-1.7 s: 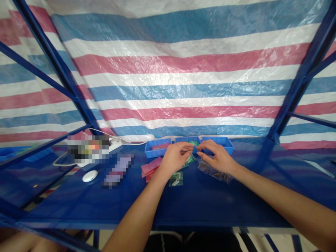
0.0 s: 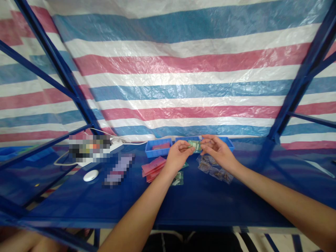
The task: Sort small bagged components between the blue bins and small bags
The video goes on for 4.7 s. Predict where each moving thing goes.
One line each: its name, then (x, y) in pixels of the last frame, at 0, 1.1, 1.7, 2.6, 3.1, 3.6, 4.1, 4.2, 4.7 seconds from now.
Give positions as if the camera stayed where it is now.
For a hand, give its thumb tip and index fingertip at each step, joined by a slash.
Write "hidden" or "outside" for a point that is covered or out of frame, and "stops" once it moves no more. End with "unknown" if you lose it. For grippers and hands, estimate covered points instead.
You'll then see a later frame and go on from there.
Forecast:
small green component bag: (195, 146) (194, 147) (200, 145) (195, 146) (192, 147) (197, 141) (186, 143) stops
small green component bag: hidden hidden hidden hidden hidden (185, 165) (187, 162) (187, 161) (189, 158)
left hand: (197, 149)/(190, 147) (197, 150)/(196, 149) (198, 150)/(197, 146) (201, 152)/(200, 147) (195, 148)/(190, 140) (187, 145)/(189, 142) (193, 162)/(188, 156) (195, 164)/(188, 157) (190, 160)/(194, 157)
right hand: (203, 147)/(203, 138) (202, 148)/(200, 142) (204, 145)/(205, 145) (204, 146)/(199, 145) (201, 152)/(196, 149) (203, 145)/(200, 138) (195, 158)/(189, 144) (195, 158)/(189, 145) (198, 155)/(192, 144)

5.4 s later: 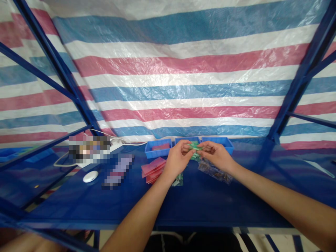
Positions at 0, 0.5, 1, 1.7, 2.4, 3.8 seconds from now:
left hand: (195, 151)/(193, 145) (199, 158)/(202, 149) (197, 150)/(195, 147) (200, 155)/(200, 148) (196, 151)/(196, 144) (196, 151)/(197, 148)
right hand: (199, 153)/(198, 148) (201, 147)/(200, 146) (200, 150)/(200, 150) (202, 147)/(199, 149) stops

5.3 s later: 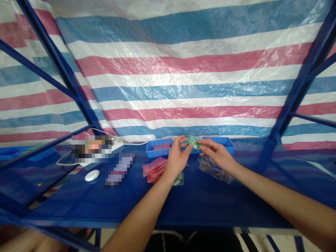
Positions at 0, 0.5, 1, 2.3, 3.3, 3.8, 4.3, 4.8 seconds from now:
pile of clear component bags: (216, 171) (216, 171) (216, 171) (208, 166) (194, 167) stops
left hand: (193, 145)/(186, 138) (191, 145)/(185, 136) (192, 146)/(188, 137) (217, 176)/(222, 171) (199, 157)/(199, 147) (198, 154)/(197, 146) stops
right hand: (202, 148)/(197, 143) (198, 155)/(193, 146) (197, 154)/(192, 144) (208, 145)/(204, 137) (201, 153)/(198, 147) (201, 152)/(199, 150) (199, 154)/(197, 151) (200, 153)/(200, 150)

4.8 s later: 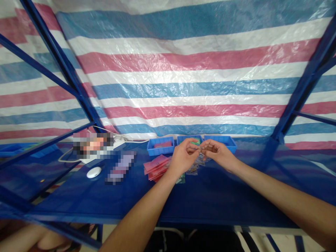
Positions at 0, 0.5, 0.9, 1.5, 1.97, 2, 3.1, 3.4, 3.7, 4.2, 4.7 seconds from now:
small clear component bag: (201, 150) (202, 149) (199, 148) (199, 147) (202, 149) (202, 149) (200, 148) (200, 148) (201, 147) (206, 139) (212, 144)
left hand: (201, 152)/(199, 143) (204, 152)/(203, 147) (197, 151)/(197, 143) (199, 150)/(196, 144) (203, 152)/(203, 145) (202, 151)/(202, 145) (197, 149)/(199, 147) (197, 149)/(199, 147) (196, 148)/(200, 146) (191, 146)/(196, 141) (206, 165)/(205, 156)
right hand: (202, 151)/(202, 148) (203, 147)/(202, 146) (205, 145)/(201, 145) (202, 150)/(202, 148) (203, 152)/(201, 148) (202, 152)/(201, 148) (204, 150)/(202, 148) (203, 150)/(200, 148) (205, 147)/(201, 146) (209, 144)/(204, 138) (211, 143)/(211, 144)

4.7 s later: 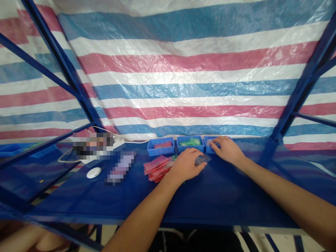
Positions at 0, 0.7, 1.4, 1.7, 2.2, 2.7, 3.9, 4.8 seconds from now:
small clear component bag: (201, 160) (198, 154) (199, 150) (198, 150) (199, 148) (198, 148) (199, 150) (201, 147)
left hand: (206, 165)/(205, 156) (199, 156)/(201, 153) (199, 151)/(196, 142) (200, 152)/(197, 144) (199, 152)/(197, 145) (195, 150)/(194, 143) (198, 154)/(199, 149) (197, 151)/(198, 144)
right hand: (211, 143)/(211, 144) (204, 151)/(200, 146) (202, 152)/(202, 145) (203, 151)/(202, 144) (201, 154)/(200, 147) (203, 149)/(203, 144) (201, 153)/(201, 148) (202, 149)/(204, 146)

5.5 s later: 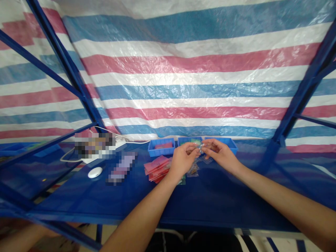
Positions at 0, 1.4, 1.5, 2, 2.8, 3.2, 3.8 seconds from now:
small clear component bag: (201, 150) (200, 151) (201, 152) (200, 150) (213, 144) hidden hidden
small clear component bag: hidden hidden hidden hidden (197, 162) (196, 158) (200, 152)
left hand: (199, 151)/(199, 147) (200, 153)/(197, 145) (200, 152)/(199, 145) (194, 151)/(199, 149) (199, 164)/(201, 160) (195, 153)/(201, 150) (199, 154)/(200, 144)
right hand: (204, 150)/(203, 144) (202, 152)/(202, 149) (202, 153)/(202, 150) (204, 153)/(200, 151) (212, 145)/(211, 143) (206, 150)/(203, 144) (203, 154)/(202, 149)

